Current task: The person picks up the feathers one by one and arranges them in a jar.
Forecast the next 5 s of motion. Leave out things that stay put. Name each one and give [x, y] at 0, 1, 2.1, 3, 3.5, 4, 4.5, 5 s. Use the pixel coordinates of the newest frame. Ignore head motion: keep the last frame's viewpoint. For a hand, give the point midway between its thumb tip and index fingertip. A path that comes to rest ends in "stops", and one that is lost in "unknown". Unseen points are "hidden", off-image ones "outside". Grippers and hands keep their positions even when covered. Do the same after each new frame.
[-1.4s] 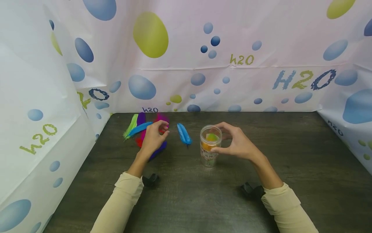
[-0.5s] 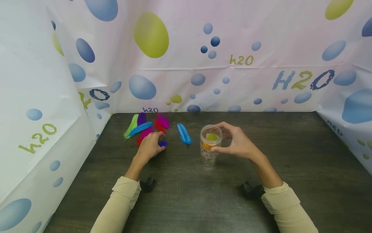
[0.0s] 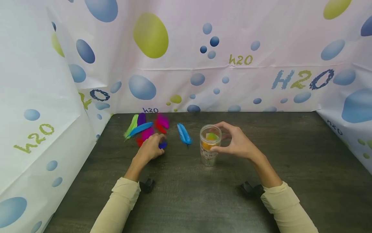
dark blue feather: [162, 147] [155, 146] [168, 140] [175, 134] [180, 132] [182, 126] [190, 123] [197, 125]
left hand: [163, 145] [159, 129] [162, 120] [168, 114] [169, 111] [171, 105] [181, 102] [187, 102]

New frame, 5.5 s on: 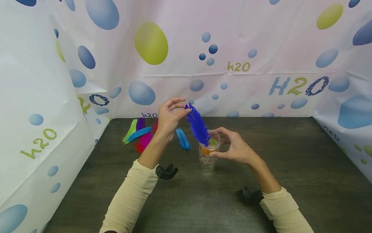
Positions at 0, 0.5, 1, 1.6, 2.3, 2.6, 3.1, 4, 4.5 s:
dark blue feather: [198, 126] [200, 126] [201, 123] [203, 127] [205, 131] [206, 130] [206, 132] [207, 152] [207, 152]
left hand: [188, 105] [190, 104] [191, 102] [193, 105] [198, 111] [199, 111] [202, 112] [203, 116] [194, 122]

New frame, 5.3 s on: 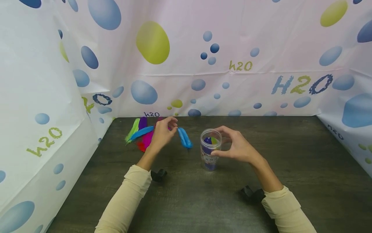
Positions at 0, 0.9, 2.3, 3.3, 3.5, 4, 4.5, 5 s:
fluffy magenta feather: [161, 120] [161, 120] [161, 120] [169, 128] [170, 127] [169, 122] [171, 119] [172, 121]
left hand: [177, 125] [165, 123] [160, 119] [162, 125] [163, 122] [163, 114] [164, 112] [166, 113]

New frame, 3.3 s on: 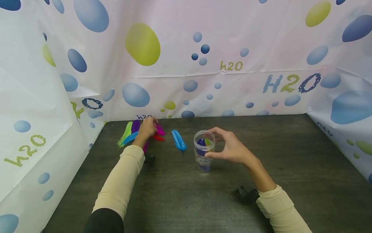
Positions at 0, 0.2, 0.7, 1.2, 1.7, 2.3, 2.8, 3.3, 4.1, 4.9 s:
fluffy magenta feather: [160, 129] [160, 129] [160, 123] [161, 121] [162, 122] [163, 121] [166, 121] [169, 120] [180, 115] [198, 127]
left hand: [156, 127] [156, 124] [156, 117] [157, 114] [159, 116] [161, 114] [163, 114] [166, 111] [176, 106] [194, 118]

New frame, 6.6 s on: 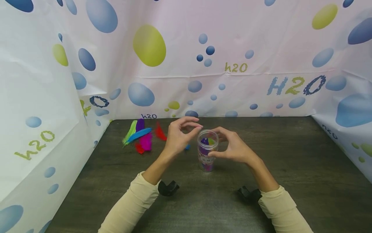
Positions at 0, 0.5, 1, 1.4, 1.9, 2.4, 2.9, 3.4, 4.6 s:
red feather: [160, 133] [160, 133] [160, 133] [160, 133] [160, 133] [160, 133] [160, 133] [183, 125] [168, 117]
left hand: [200, 125] [181, 124] [175, 126] [168, 126] [158, 126] [165, 127] [179, 125] [183, 127] [168, 118]

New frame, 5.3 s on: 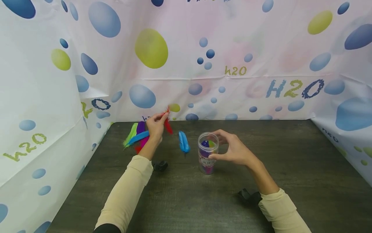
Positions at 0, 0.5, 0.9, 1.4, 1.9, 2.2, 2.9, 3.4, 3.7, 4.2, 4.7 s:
red feather: [168, 124] [169, 124] [168, 122] [167, 114] [166, 116] [168, 117] [170, 121] [168, 124] [170, 121] [178, 119] [197, 118]
left hand: [167, 113] [166, 113] [166, 113] [166, 114] [162, 112] [162, 111] [163, 114] [158, 111] [158, 109] [163, 105] [176, 103]

